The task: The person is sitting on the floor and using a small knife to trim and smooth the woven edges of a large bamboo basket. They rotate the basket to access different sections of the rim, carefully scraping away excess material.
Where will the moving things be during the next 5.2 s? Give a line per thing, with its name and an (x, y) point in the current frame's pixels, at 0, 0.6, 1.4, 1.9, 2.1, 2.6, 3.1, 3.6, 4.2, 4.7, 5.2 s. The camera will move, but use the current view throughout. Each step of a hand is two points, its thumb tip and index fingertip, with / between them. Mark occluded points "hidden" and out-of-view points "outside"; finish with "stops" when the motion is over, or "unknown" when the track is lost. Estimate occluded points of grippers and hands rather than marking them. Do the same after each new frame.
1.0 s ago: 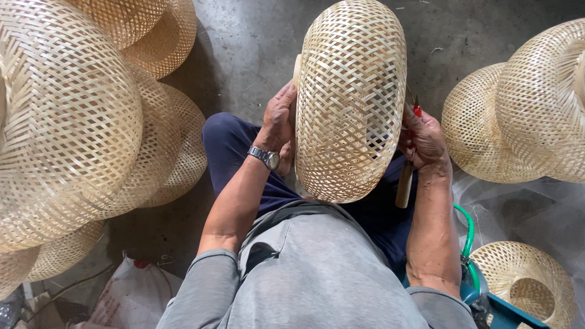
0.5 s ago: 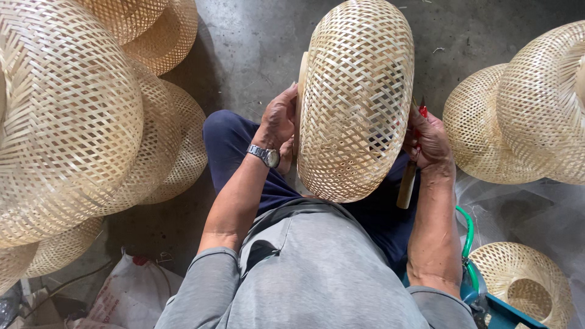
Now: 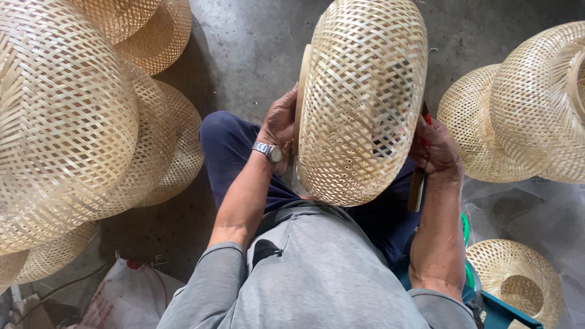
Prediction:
large woven bamboo basket: (361, 101) (371, 100) (370, 100) (366, 101) (367, 100) (380, 96) (375, 89) (391, 53) (378, 98) (414, 109) (442, 124)
small wooden-handled knife with red tube: (421, 160) (429, 166) (429, 164) (426, 164) (426, 164) (432, 166) (437, 160) (458, 177) (465, 229) (448, 239) (459, 256)
left hand: (296, 86)/(314, 85) (304, 95)/(323, 91) (308, 97)/(322, 97) (302, 101)/(312, 99) (302, 100)/(312, 102) (293, 133)/(298, 150) (311, 134)/(333, 153) (305, 120)/(277, 102) (312, 133)/(274, 113) (332, 125)/(288, 101) (361, 137)/(330, 111)
right hand: (424, 121)/(413, 126) (435, 129)/(424, 129) (431, 129)/(423, 129) (428, 133)/(417, 128) (428, 131)/(419, 131) (439, 135)/(434, 141) (437, 155)/(427, 152) (482, 133)/(470, 132) (490, 186)/(459, 172) (416, 201)/(436, 164) (413, 197)/(417, 180)

